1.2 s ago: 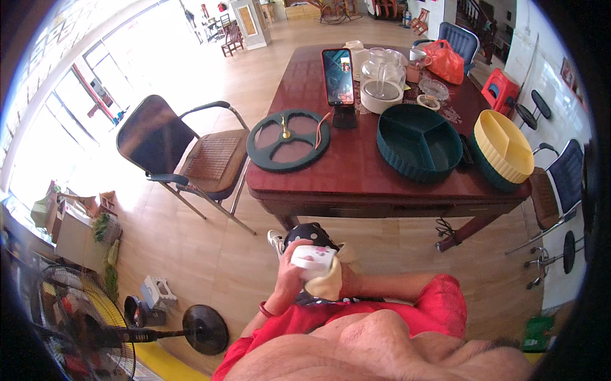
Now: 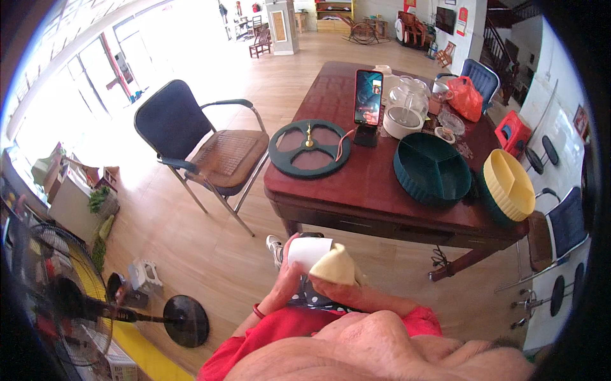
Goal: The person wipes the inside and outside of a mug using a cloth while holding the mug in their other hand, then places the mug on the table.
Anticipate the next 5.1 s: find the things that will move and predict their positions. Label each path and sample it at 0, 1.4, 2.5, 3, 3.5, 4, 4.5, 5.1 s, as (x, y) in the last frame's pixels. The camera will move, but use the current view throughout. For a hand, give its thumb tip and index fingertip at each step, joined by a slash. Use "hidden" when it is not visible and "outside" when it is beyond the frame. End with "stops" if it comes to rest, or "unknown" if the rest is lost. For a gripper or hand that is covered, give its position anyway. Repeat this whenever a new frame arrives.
white mug with floral print: (309, 253) (314, 265) (321, 260) (344, 260) (338, 259) (331, 246) (292, 257) (284, 257)
pale yellow cloth: (335, 266) (336, 284) (344, 261) (362, 266) (358, 261) (353, 249) (315, 253) (324, 252)
round green lid with gold knob: (309, 149) (309, 149) (309, 149) (308, 149) (310, 128) (315, 122) stops
left hand: (297, 260)/(301, 236) (294, 252)/(309, 244) (297, 252)/(308, 243) (317, 184)/(304, 161) (303, 152)/(296, 143) (321, 216)/(320, 198) (289, 260)/(289, 242) (261, 248)/(277, 242)
right hand: (318, 271)/(312, 261) (314, 292)/(310, 280) (323, 282)/(325, 267) (347, 276)/(349, 264) (341, 277)/(342, 266) (332, 267)/(332, 257) (300, 271)/(301, 270) (336, 269)/(335, 252)

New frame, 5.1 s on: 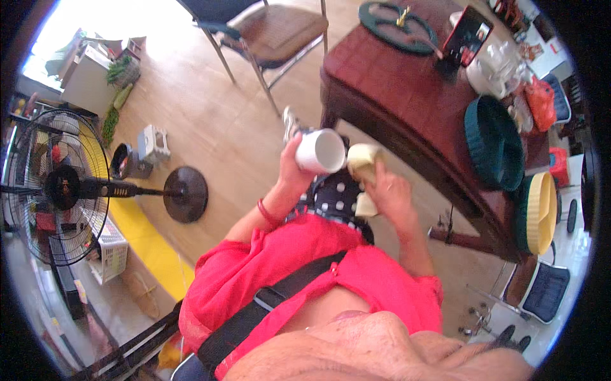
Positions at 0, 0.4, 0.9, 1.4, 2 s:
white mug with floral print: (321, 152) (321, 160) (333, 175) (324, 176) (327, 172)
pale yellow cloth: (363, 164) (357, 146) (360, 178) (358, 193) (353, 180)
left hand: (299, 134)/(319, 134) (306, 148)/(317, 139) (329, 171)/(331, 153) (318, 170)/(327, 155) (324, 164)/(329, 150)
right hand: (367, 188)/(374, 169) (341, 187)/(341, 176) (334, 202)/(326, 175) (309, 208)/(308, 184) (323, 208)/(324, 187)

